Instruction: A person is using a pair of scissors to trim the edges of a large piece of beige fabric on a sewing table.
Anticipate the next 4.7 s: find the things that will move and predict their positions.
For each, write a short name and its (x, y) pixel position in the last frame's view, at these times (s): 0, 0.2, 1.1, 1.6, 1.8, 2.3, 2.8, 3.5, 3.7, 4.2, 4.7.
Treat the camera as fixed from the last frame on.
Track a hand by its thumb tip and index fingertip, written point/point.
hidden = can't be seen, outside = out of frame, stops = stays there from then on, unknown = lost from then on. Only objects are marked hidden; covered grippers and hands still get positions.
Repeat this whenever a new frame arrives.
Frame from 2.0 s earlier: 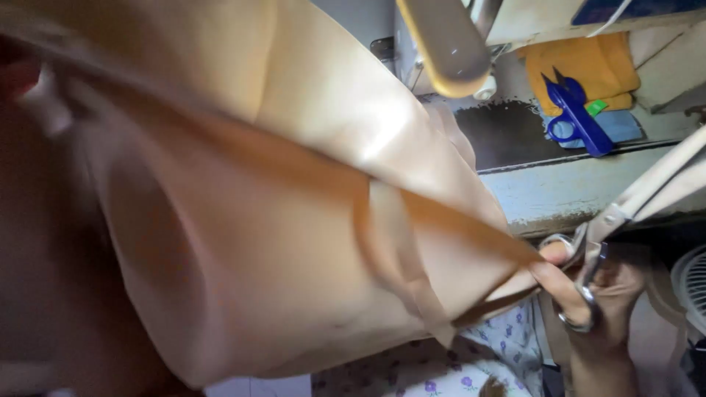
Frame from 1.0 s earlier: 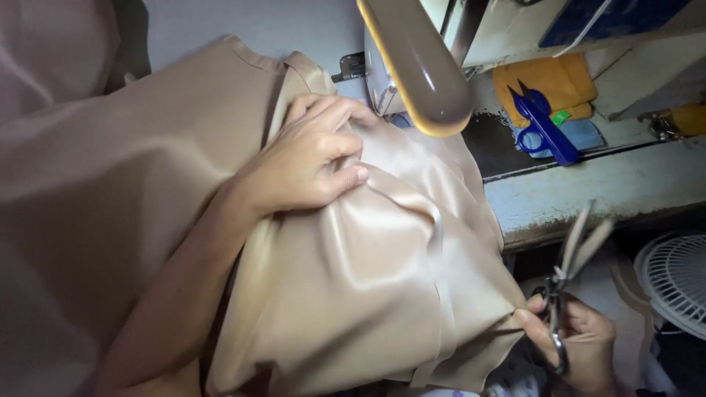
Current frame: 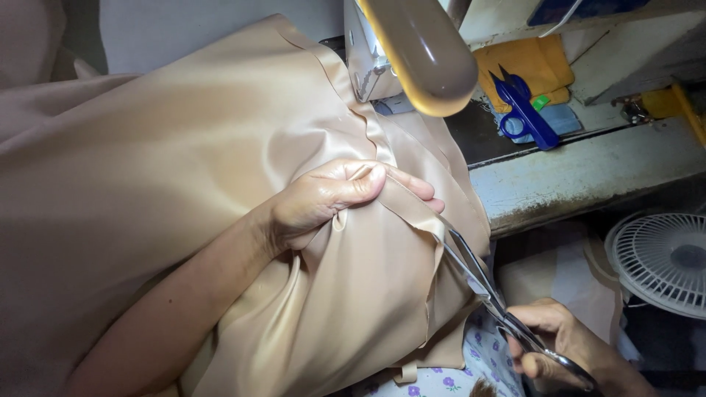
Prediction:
large metal scissors: (490, 298) (486, 292) (485, 283) (463, 281) (463, 279) (510, 222) (549, 228) (508, 302) (491, 304) (470, 276) (474, 282)
large beige satin fabric: (259, 182) (252, 180) (248, 180) (236, 188) (236, 194) (252, 193) (292, 227) (232, 163) (229, 167) (228, 172) (222, 177)
left hand: (388, 175)/(428, 194) (382, 173)/(429, 204) (387, 175)/(430, 217) (384, 181)/(421, 240) (389, 185)/(440, 247) (388, 181)/(439, 235) (337, 192)/(314, 192) (359, 171)/(402, 195) (352, 165)/(404, 196) (352, 151)/(382, 202) (360, 154)/(398, 205)
right hand: (522, 368)/(519, 361) (532, 351)/(514, 352) (513, 348)/(541, 335) (508, 348)/(512, 341) (491, 351)/(519, 335) (476, 281)/(481, 243) (508, 278)/(517, 280) (534, 368)/(546, 361) (524, 365)/(528, 359) (523, 339)/(511, 334) (500, 343)/(521, 331)

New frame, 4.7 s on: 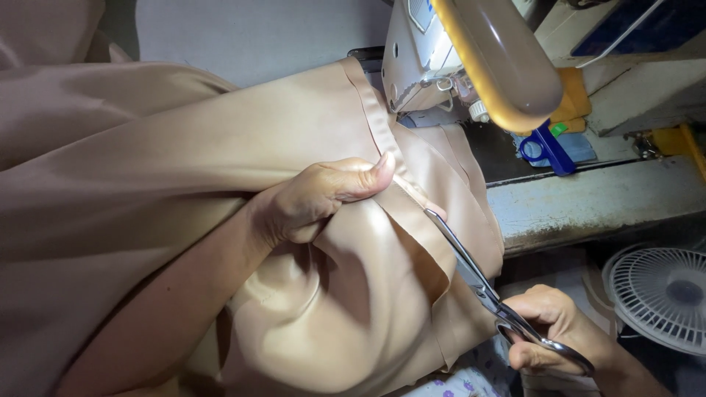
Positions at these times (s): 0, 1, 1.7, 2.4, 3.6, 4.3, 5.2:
large metal scissors: (489, 297) (487, 285) (575, 252) (560, 287) (532, 325) (529, 301) (516, 292)
large beige satin fabric: (259, 171) (258, 176) (281, 249) (279, 240) (284, 243) (256, 172) (262, 172)
left hand: (397, 161)/(426, 214) (399, 177)/(417, 226) (361, 199)/(316, 188) (389, 191)/(398, 175) (377, 158)/(407, 168) (379, 172)/(397, 222) (385, 167)/(386, 202)
right hand: (515, 359)/(531, 350) (496, 347)/(522, 334) (518, 296)/(540, 298) (564, 359)/(563, 348) (576, 384)/(565, 384) (656, 351)/(570, 360) (557, 364)/(572, 356)

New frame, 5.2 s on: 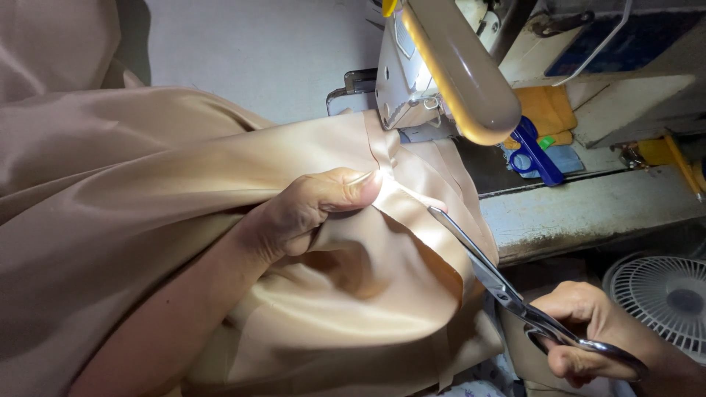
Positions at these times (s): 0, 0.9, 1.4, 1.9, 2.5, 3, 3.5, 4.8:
large metal scissors: (509, 298) (493, 301) (480, 300) (563, 243) (598, 287) (564, 283) (541, 310) (505, 311)
large beige satin fabric: (265, 187) (250, 194) (240, 200) (261, 191) (265, 268) (255, 274) (243, 196) (237, 197)
left hand: (379, 181)/(381, 214) (385, 192)/(447, 239) (388, 196)/(451, 255) (381, 173)/(430, 234) (325, 243)/(314, 252) (315, 215)/(312, 218) (380, 214)/(394, 207) (374, 201)/(311, 271)
right hand: (548, 366)/(565, 360) (529, 371)/(553, 366) (516, 373)/(532, 359) (514, 300)/(521, 260) (533, 341)/(544, 327) (512, 325)/(527, 318) (530, 366)/(537, 363) (554, 376)/(565, 358)

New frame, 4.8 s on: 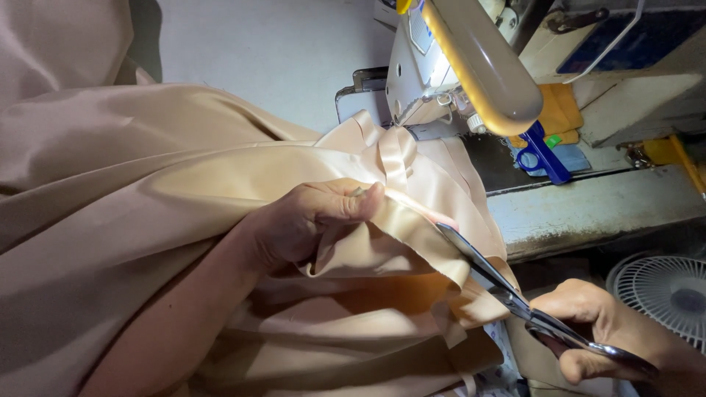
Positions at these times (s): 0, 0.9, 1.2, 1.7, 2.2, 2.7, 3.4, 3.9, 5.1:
large metal scissors: (514, 302) (496, 304) (499, 307) (487, 303) (536, 289) (512, 238) (567, 260) (514, 271) (523, 354)
large beige satin fabric: (254, 187) (249, 195) (249, 198) (242, 199) (243, 200) (260, 202) (268, 273) (279, 268) (264, 205)
left hand: (386, 193)/(325, 260) (386, 206)/(366, 255) (392, 199)/(417, 262) (392, 207)/(317, 285) (390, 195)/(319, 271) (419, 232)/(398, 260) (301, 229)/(288, 226) (321, 205)/(393, 171) (407, 202)/(437, 219)
right hand: (565, 364)/(574, 350) (543, 372)/(552, 357) (525, 366)/(556, 373) (538, 368)/(554, 349) (528, 353)/(552, 332) (464, 268)/(480, 246) (505, 308)/(527, 302) (477, 308)/(493, 301) outside

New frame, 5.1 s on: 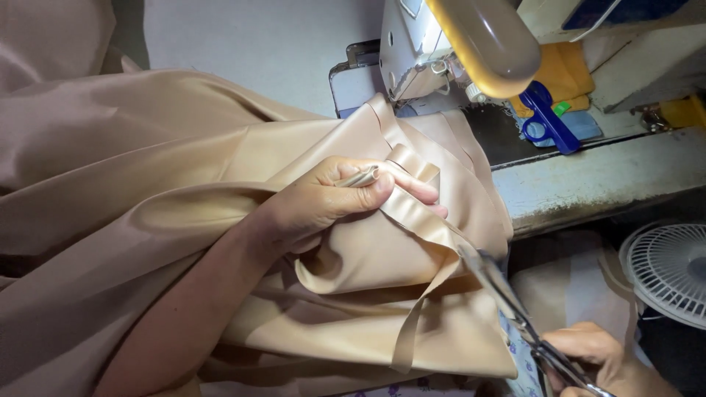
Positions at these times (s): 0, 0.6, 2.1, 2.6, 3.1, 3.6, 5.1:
large metal scissors: (527, 332) (500, 302) (496, 305) (473, 293) (486, 300) (471, 287) (472, 293)
large beige satin fabric: (248, 193) (242, 194) (241, 199) (240, 200) (237, 193) (232, 199) (231, 200)
left hand: (398, 183)/(432, 199) (391, 175)/(435, 219) (391, 179)/(427, 217) (395, 192)/(385, 237) (379, 172)/(415, 202) (379, 160)/(410, 167) (393, 200)/(420, 201)
right hand: outside/(557, 383) (542, 373)/(541, 365) (529, 367)/(550, 351) (513, 359)/(524, 346) (510, 361)/(533, 353) (501, 356)/(515, 349) (505, 359)/(527, 348)

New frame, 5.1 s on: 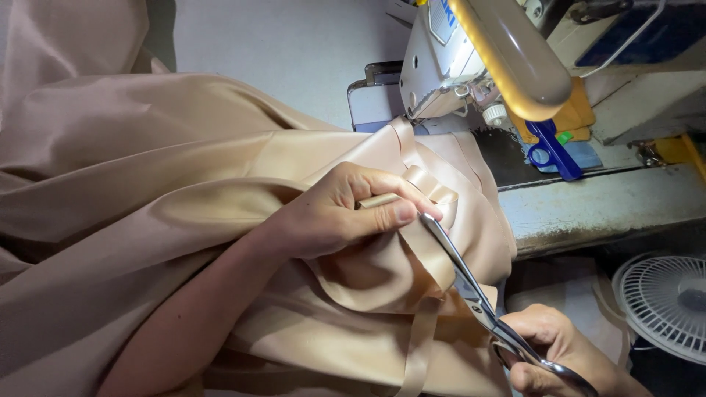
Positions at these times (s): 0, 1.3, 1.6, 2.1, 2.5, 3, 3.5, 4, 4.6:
large metal scissors: (482, 310) (538, 262) (492, 277) (636, 244) (574, 260) (567, 348) (544, 341) (538, 330) (544, 328)
large beige satin fabric: (259, 204) (263, 202) (267, 200) (281, 160) (288, 188) (302, 197) (309, 198) (308, 197) (300, 199)
left hand: (415, 214)/(439, 216) (402, 198)/(436, 237) (416, 206)/(388, 236) (432, 282)/(409, 260) (453, 249)/(442, 241) (441, 215)/(470, 218) (437, 203)/(478, 228) (431, 194)/(476, 243) (428, 202)/(451, 251)
right hand: (516, 375)/(534, 367) (501, 315)/(508, 293) (462, 315)/(478, 290) (550, 295)/(559, 289) (524, 302)/(533, 296) outside outside (610, 395)/(578, 391) (606, 388)/(599, 378)

